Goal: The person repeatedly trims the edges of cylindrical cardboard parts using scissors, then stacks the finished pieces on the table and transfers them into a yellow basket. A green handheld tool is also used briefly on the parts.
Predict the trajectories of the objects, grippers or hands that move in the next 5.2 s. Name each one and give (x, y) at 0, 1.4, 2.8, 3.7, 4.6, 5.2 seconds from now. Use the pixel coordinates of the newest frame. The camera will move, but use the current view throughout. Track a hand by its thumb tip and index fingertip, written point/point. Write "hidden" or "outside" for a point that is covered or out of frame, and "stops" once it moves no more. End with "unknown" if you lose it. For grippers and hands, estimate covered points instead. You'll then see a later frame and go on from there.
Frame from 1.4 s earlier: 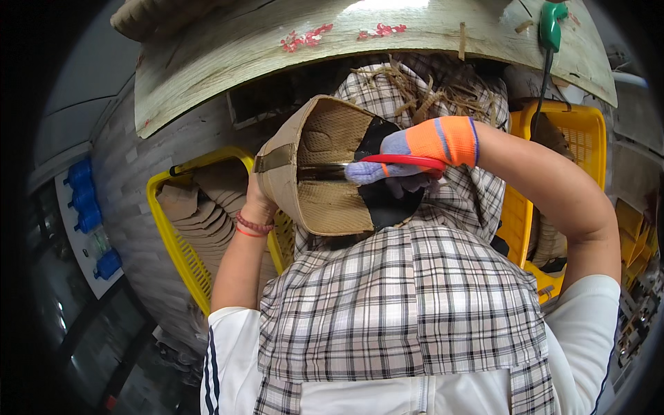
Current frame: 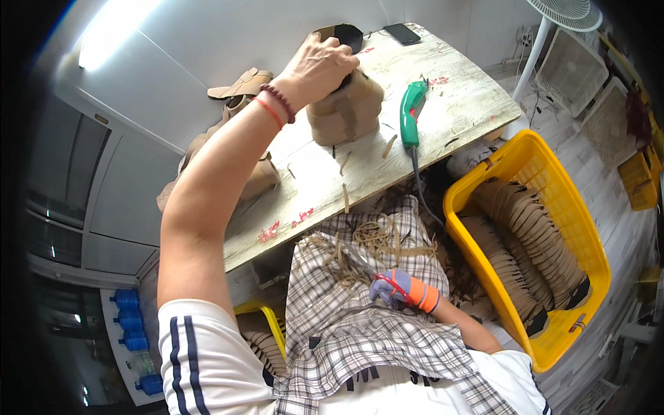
red-handled scissors: (378, 277) (386, 259) (351, 271) (354, 265) (360, 261) (366, 257)
tan shoe upper with black toe lining: (241, 84) (260, 97) (320, 295) (322, 294) (324, 295) (323, 301)
left hand: (333, 65)/(353, 62) (257, 78)/(249, 87) (287, 304)/(293, 297) (288, 302)/(293, 295) (288, 304)/(295, 296) (283, 310)/(286, 302)
right hand: (378, 294)/(372, 299) (385, 261)/(377, 290) (364, 276)/(356, 259) (369, 270)/(360, 256) (374, 264)/(363, 249) (376, 268)/(372, 250)

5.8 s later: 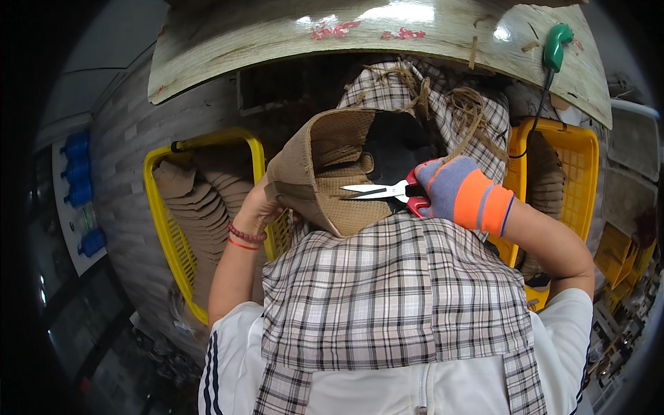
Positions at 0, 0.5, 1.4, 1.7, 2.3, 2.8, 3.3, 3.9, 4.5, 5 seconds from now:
red-handled scissors: (400, 190) (407, 188) (424, 167) (372, 173) (409, 169) (394, 176) (377, 175) (372, 177) (409, 156) (412, 152)
tan shoe upper with black toe lining: (342, 169) (342, 168) (341, 170) (332, 171) (335, 170) (335, 174) (333, 173) (333, 172) (349, 144) (355, 151)
left hand: (305, 193)/(302, 171) (302, 194)/(302, 172) (297, 187)/(299, 172) (296, 192)/(301, 179) (300, 194)/(302, 179) (308, 199)/(308, 176) (305, 196)/(307, 177) (305, 197)/(306, 177) (281, 117)/(304, 109) (292, 118)/(309, 108)
right hand: (418, 203)/(422, 184) (422, 195)/(426, 177) (435, 182)/(439, 166) (390, 178)/(391, 159) (423, 182)/(430, 161) (404, 201)/(420, 168) (386, 216)/(411, 171) (383, 201)/(403, 175) (429, 139)/(424, 194) (416, 162)/(425, 174)

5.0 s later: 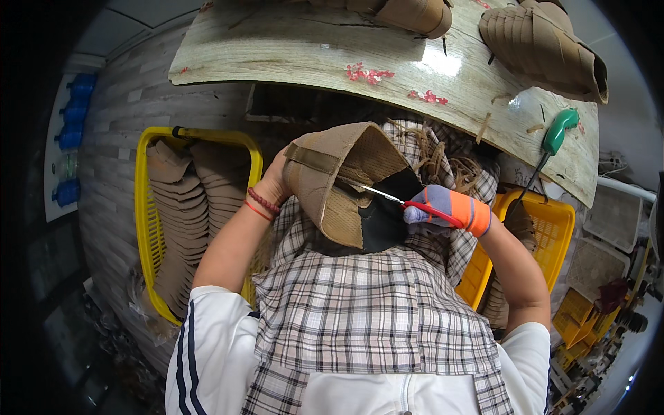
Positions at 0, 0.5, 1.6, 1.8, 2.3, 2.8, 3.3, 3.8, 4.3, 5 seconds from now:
red-handled scissors: (405, 203) (389, 194) (371, 201) (409, 227) (433, 213) (435, 211) (445, 203) (441, 199) (442, 200) (471, 188)
tan shoe upper with black toe lining: (348, 187) (340, 181) (331, 172) (335, 187) hidden (592, 69) (556, 42) (560, 53) stops
tan shoe upper with black toe lining: hidden hidden hidden hidden outside outside outside outside outside (460, 129)
left hand: (302, 142)/(321, 137) (298, 143)/(316, 141) (296, 139)/(307, 131) (301, 152)/(316, 142) unknown
right hand: (407, 214)/(410, 225) (388, 206)/(401, 226) (364, 222)/(387, 223) (403, 246)/(405, 241) (439, 242)/(410, 237) (442, 230)/(413, 232) (453, 219)/(424, 235) (453, 213)/(414, 232) (449, 212)/(412, 228) (439, 199)/(442, 190)

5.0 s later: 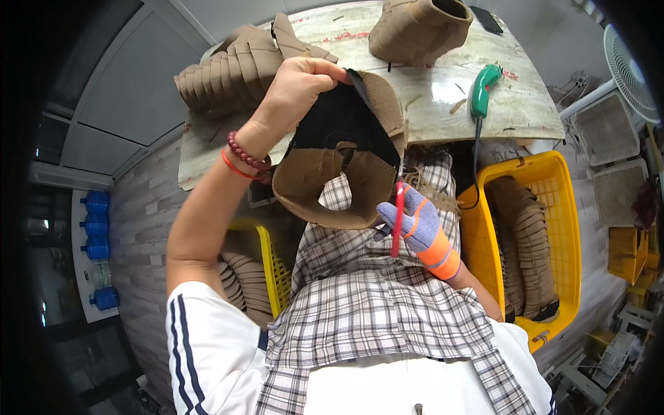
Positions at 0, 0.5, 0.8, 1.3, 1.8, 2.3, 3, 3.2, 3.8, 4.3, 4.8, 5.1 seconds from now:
red-handled scissors: (400, 187) (400, 198) (392, 193) (384, 207) (379, 217) (377, 219) (384, 217) (376, 216) (376, 218) (375, 217) (376, 251) (384, 255)
tan shoe upper with black toe lining: (340, 154) (351, 194) (345, 195) (323, 198) (330, 229) (332, 229) (331, 229) (332, 229) (332, 228) (329, 233) (328, 252) (333, 248)
left hand: (332, 85)/(348, 84) (318, 203)/(311, 163) (318, 199)/(303, 162) (291, 216)/(298, 207) (297, 235)/(303, 226) (302, 233)/(303, 226) (301, 232)/(303, 233) (297, 232)/(306, 227) (303, 235)/(303, 227) (301, 234)/(299, 224) (296, 262)/(295, 250) (304, 259)/(301, 244)
right hand: (374, 207)/(383, 200) (378, 220)/(380, 216) (367, 217)/(368, 208) (370, 226)/(371, 221) (393, 225)/(389, 205) (389, 226)/(389, 209) (395, 227)/(396, 209) (385, 222)/(386, 206) (387, 227)/(391, 211) (383, 221)/(389, 210) (386, 258)/(393, 238) (392, 266)/(398, 251)

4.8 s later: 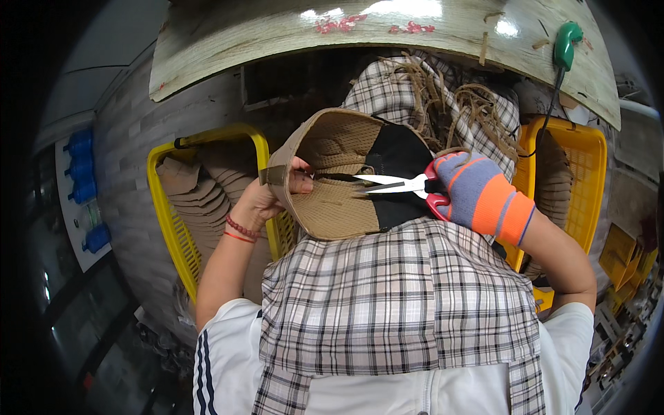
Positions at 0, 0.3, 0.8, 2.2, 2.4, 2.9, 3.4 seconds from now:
red-handled scissors: (419, 185) (428, 192) (414, 194) (385, 174) (386, 173) (414, 159) (411, 173)
left hand: (305, 186)/(304, 169) (317, 183)/(314, 162) (320, 184)/(316, 163) (316, 198)/(317, 180) (315, 198)/(318, 181) (312, 192)/(321, 177) (322, 204)/(326, 179)
right hand: (431, 198)/(442, 172) (438, 210)/(446, 190) (427, 209)/(435, 187) (400, 183)/(404, 164) (406, 183)/(410, 166) (421, 192)/(437, 156) (424, 193)/(434, 168)

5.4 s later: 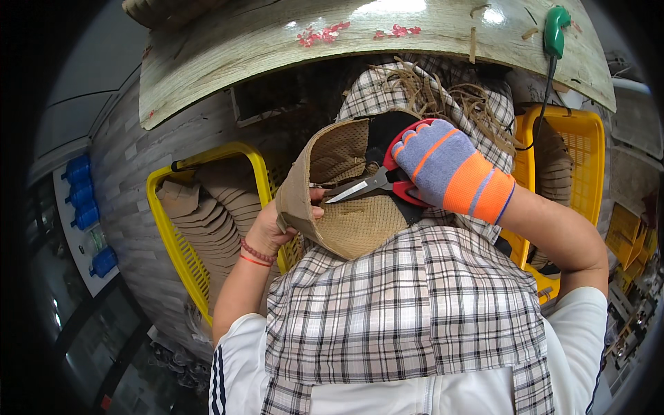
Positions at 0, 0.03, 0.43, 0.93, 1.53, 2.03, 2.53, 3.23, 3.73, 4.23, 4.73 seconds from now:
red-handled scissors: (381, 179) (380, 179) (377, 177) (424, 147) (423, 135) (435, 176) (410, 160) (396, 159) (389, 160) (374, 162) (416, 163)
tan shoe upper with black toe lining: (342, 185) (342, 185) (344, 184) (352, 170) (355, 164) (345, 161) (350, 163) (349, 162) (346, 159) (341, 155) (342, 147)
left hand: (316, 213)/(317, 193) (316, 214)/(318, 193) (316, 212)/(317, 193) (315, 172)/(314, 170) (318, 164)/(316, 145) (298, 144)/(300, 125) (290, 141)/(308, 117) (311, 138)/(316, 119) (305, 127)/(313, 113) (305, 130)/(312, 115) (291, 125)/(299, 111)
right hand: (402, 183)/(401, 163) (401, 183)/(401, 162) (399, 181)/(407, 162) (439, 159)/(442, 133) (439, 146)/(441, 122) (448, 190)/(445, 212) (430, 155)/(435, 198) (397, 158)/(423, 202) (386, 165)/(422, 199) (367, 185)/(386, 187) (406, 195)/(425, 188)

